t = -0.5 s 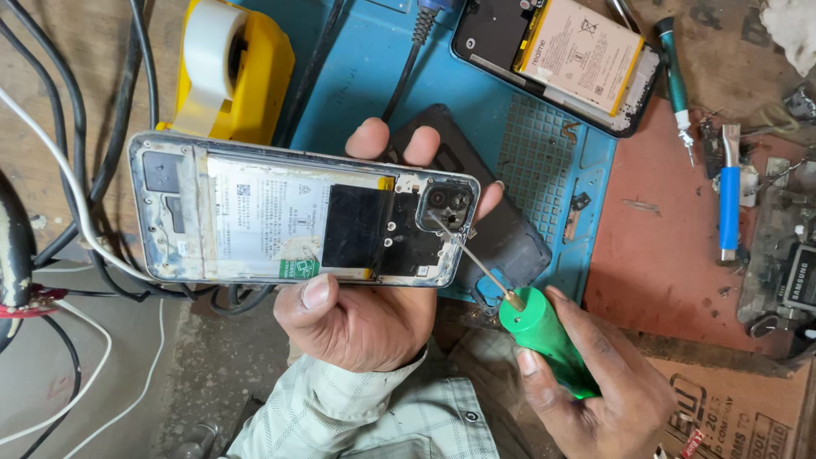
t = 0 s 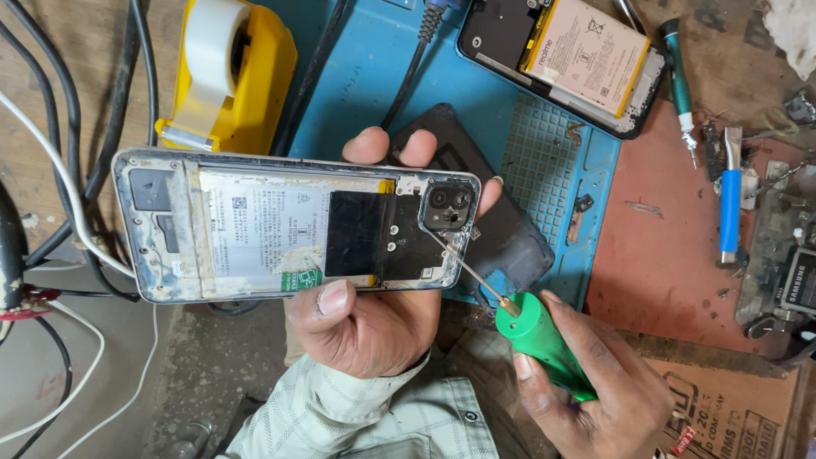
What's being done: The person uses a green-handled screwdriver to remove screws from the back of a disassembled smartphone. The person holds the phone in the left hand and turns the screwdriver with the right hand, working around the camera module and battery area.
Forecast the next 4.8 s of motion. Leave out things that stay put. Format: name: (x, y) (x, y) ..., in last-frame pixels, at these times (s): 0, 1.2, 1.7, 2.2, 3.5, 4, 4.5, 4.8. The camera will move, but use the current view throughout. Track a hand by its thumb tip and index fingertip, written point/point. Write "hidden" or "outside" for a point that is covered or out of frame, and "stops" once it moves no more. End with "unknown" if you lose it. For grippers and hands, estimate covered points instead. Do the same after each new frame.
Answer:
smartphone with exposed back and green sticker: (296, 226) (341, 178) (338, 176) (339, 179) (323, 183) (376, 172) (486, 228) (485, 226)
green-handled screwdriver: (533, 329) (591, 336) (589, 335) (588, 333) (589, 337) (595, 341) (628, 347) (622, 342)
left hand: (346, 280)/(352, 161) (216, 277)/(394, 156) (203, 282)/(390, 164) (200, 285)/(388, 164) (191, 289)/(363, 154) (224, 227)/(430, 149) (343, 183)/(524, 199) (337, 179)/(520, 197)
right hand: (525, 354)/(553, 296) (598, 365)/(623, 313) (595, 362)/(620, 309) (596, 362)/(621, 308) (595, 365)/(621, 309) (604, 367)/(627, 313) (650, 381)/(647, 318) (645, 370)/(646, 314)

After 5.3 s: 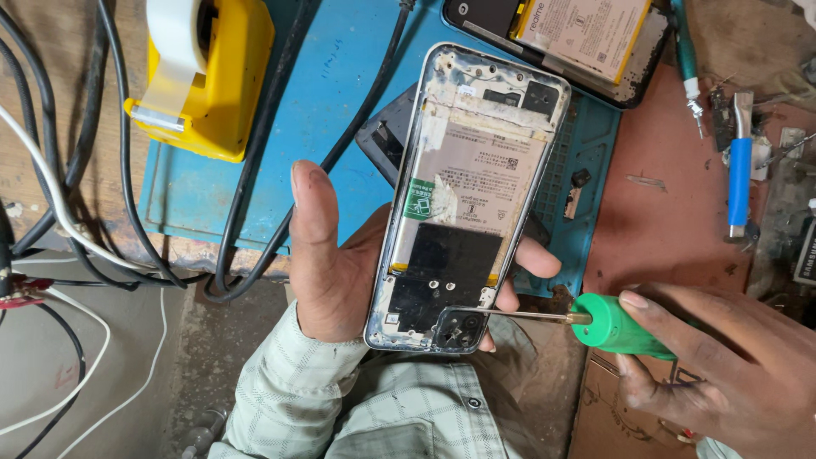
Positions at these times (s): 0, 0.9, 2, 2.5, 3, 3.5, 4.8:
smartphone with exposed back and green sticker: (467, 201) (318, 146) (336, 154) (320, 150) (310, 148) (335, 162) (352, 172)
green-handled screwdriver: (607, 324) (580, 325) (574, 318) (564, 317) (567, 325) (548, 315) (546, 305)
left hand: (277, 166)/(511, 168) (184, 215)/(377, 123) (204, 209)/(393, 132) (196, 213)/(371, 139) (194, 225)/(372, 129) (212, 213)/(392, 142) (232, 198)/(412, 144)
right hand: (631, 370)/(641, 302) (587, 351)/(617, 295) (580, 350)/(609, 291) (568, 347)/(598, 290) (571, 355)/(600, 296) (550, 347)/(581, 285) (545, 336)/(581, 277)

